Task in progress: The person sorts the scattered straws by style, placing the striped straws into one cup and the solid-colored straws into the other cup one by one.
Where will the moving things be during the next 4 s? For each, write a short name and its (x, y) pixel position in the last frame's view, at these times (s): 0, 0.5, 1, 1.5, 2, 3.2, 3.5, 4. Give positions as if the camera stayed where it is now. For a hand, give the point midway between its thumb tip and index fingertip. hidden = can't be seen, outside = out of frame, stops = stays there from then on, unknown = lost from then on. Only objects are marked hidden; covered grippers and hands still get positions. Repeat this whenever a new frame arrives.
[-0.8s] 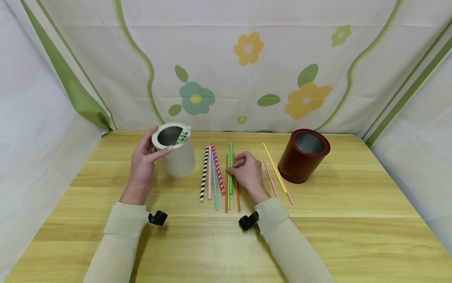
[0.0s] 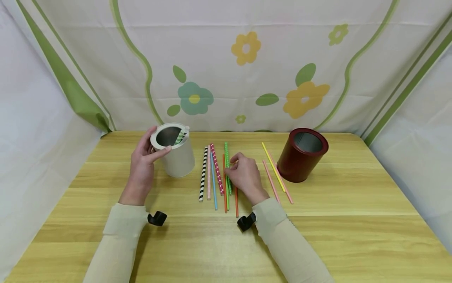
green polka-dot straw: (228, 167) (229, 166) (230, 161) (233, 156) (237, 150) (246, 141) (249, 137) (242, 124)
right hand: (227, 167) (227, 165) (231, 158) (233, 154) (237, 150) (243, 144) (246, 139) (238, 128)

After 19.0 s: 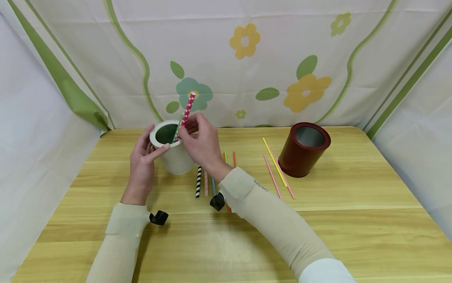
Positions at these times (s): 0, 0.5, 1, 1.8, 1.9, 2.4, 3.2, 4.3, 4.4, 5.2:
red straw with white dots: (185, 119) (186, 120) (188, 127) (179, 136) stops
pale pink patterned straw: (206, 178) (206, 178) (206, 178) (206, 178) (206, 178) (206, 178) (206, 178) (208, 168) (209, 167) (220, 153)
right hand: (180, 124) (181, 124) (181, 121) (180, 122) (179, 122) (187, 122) (201, 153) (205, 163) (205, 162) (219, 146)

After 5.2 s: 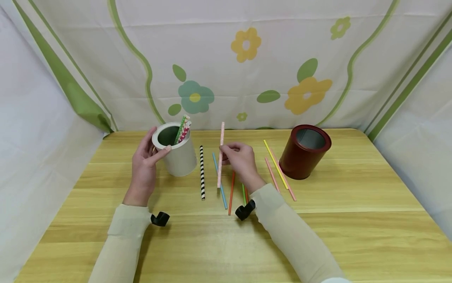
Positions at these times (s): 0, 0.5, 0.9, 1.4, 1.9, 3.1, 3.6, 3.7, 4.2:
pale pink patterned straw: (221, 154) (226, 153) (231, 150) (233, 151) (235, 149) (241, 138) (240, 126) (240, 123) (229, 113)
right hand: (220, 147) (226, 147) (232, 145) (232, 146) (233, 147) (236, 139) (231, 129) (228, 127) (218, 116)

